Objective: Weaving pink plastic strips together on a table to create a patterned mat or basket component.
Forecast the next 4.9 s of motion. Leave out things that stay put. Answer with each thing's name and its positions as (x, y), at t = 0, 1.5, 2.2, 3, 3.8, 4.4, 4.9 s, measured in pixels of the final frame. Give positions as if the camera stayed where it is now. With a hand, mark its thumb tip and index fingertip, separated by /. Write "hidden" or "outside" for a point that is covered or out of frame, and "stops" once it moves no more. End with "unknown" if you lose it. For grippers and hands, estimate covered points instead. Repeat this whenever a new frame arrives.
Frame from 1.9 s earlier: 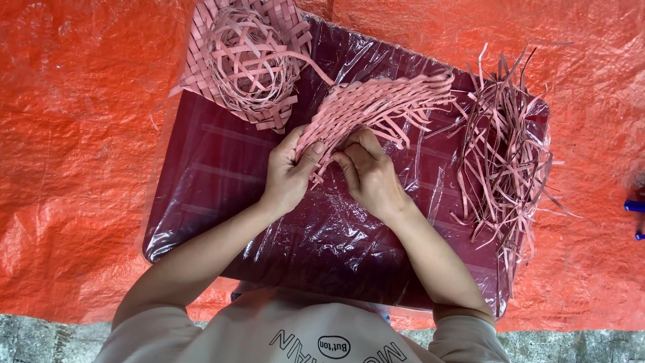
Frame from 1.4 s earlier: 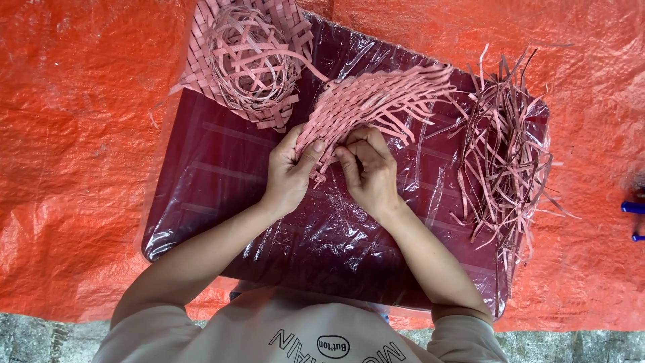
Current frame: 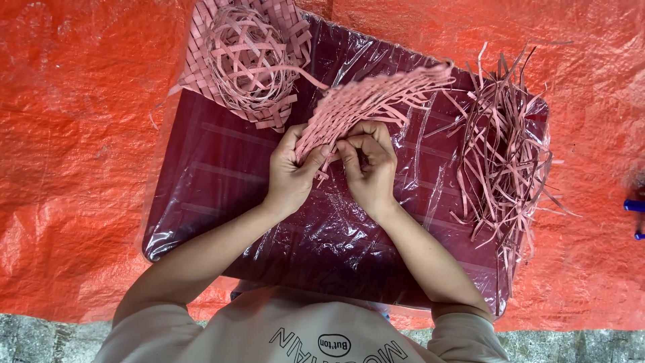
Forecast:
partly woven pink strip panel: (359, 100) (356, 84) (359, 91) (361, 100) (369, 114) (354, 93) (358, 100)
left hand: (328, 145)/(321, 128) (325, 139)/(317, 122) (326, 143)/(319, 127) (327, 144)/(323, 132) (325, 153)/(325, 146) (325, 144)/(320, 143) (326, 143)/(322, 140)
right hand: (340, 141)/(341, 153) (331, 150)/(337, 148) (341, 143)/(341, 146) (338, 145)/(340, 148) stops

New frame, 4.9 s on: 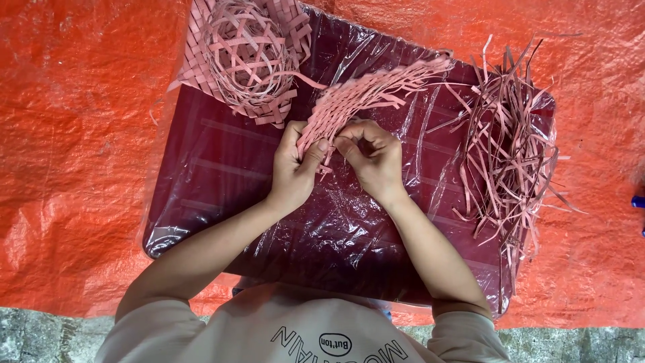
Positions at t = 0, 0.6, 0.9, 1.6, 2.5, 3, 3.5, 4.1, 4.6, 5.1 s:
partly woven pink strip panel: (358, 95) (354, 89) (358, 95) (356, 92) (356, 87) (342, 66) (344, 71) (370, 98) (379, 105) (372, 103)
left hand: (325, 139)/(321, 136) (325, 135)/(320, 127) (326, 135)/(320, 128) (322, 133)/(316, 127) (325, 135)/(317, 131) (316, 119)/(303, 117) (320, 130)/(310, 126) (329, 145)/(325, 146) (336, 155)/(330, 147) (333, 150)/(329, 142)
right hand: (335, 140)/(338, 145) (338, 132)/(339, 139) (335, 136)/(337, 142) (332, 134)/(337, 140) (332, 138)/(337, 137) (337, 142)/(341, 140) (328, 141)/(329, 143) (326, 141)/(329, 128) (348, 140)/(347, 141) (345, 137)/(347, 130)

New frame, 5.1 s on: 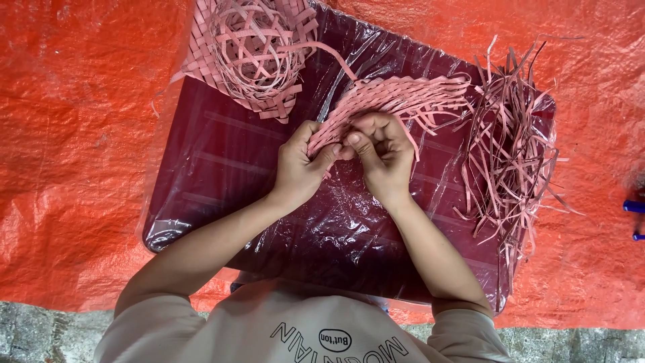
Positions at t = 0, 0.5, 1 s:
right hand: (351, 133)/(354, 126) (336, 147)/(337, 144) (349, 146)/(343, 148)

